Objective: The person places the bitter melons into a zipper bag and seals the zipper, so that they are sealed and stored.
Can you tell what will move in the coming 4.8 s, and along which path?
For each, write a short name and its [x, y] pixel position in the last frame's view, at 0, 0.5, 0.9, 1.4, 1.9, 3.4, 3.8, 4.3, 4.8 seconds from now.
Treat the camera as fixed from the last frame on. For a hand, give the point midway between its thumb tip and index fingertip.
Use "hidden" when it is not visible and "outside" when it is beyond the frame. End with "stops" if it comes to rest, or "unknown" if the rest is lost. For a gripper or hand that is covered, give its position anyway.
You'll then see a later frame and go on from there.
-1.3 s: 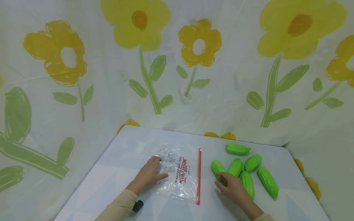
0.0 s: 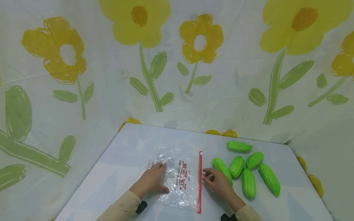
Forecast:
left hand: [166, 178] [181, 178] [185, 180] [186, 179] [192, 175] [194, 175] [195, 178] [193, 178] [196, 176]

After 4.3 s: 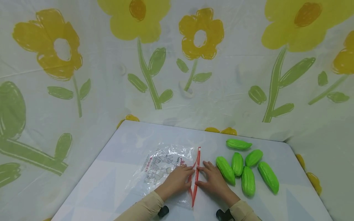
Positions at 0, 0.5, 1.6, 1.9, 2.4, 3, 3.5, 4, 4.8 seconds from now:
clear zipper bag with red seal: [168, 174] [168, 173] [168, 170] [168, 170] [168, 171] [168, 170] [169, 169] [169, 164] [169, 165]
left hand: [192, 176] [194, 174] [191, 165] [190, 167] [189, 170] [187, 168] [189, 165] [187, 159] [186, 161]

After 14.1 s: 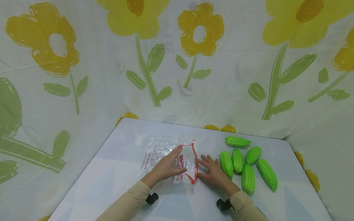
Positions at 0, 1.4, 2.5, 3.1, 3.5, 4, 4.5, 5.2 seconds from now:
green bitter melon: [226, 165] [226, 165] [226, 165] [227, 166] [226, 166] [221, 166] [216, 167] [216, 167]
right hand: [195, 168] [208, 170] [226, 166] [227, 166] [226, 167] [219, 169] [214, 170] [215, 168]

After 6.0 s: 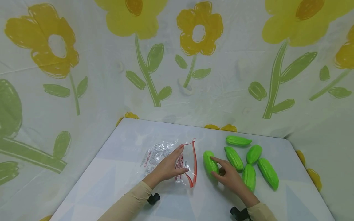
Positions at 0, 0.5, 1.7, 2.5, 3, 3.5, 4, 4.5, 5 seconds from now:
green bitter melon: [211, 165] [205, 164] [195, 164] [193, 165] [192, 165] [191, 165] [188, 166] stops
right hand: [210, 166] [204, 166] [195, 166] [193, 165] [192, 166] [192, 166] [193, 167] [196, 168] [204, 169]

